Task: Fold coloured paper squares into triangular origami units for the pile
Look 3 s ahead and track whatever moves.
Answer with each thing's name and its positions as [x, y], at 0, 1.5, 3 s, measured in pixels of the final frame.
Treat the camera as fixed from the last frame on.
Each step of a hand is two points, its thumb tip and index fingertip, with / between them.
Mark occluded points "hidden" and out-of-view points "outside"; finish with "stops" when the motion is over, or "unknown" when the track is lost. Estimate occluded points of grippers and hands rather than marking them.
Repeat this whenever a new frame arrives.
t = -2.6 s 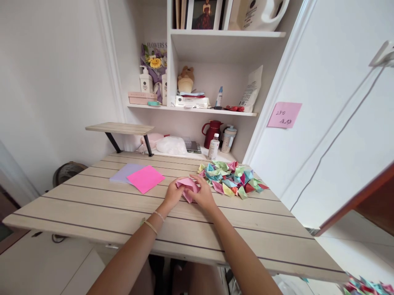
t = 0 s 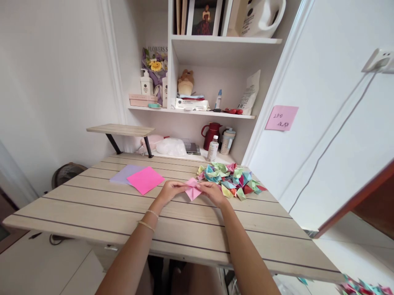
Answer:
right hand: [199, 187]/[195, 187] [201, 182]/[200, 184] [201, 183]/[200, 180]

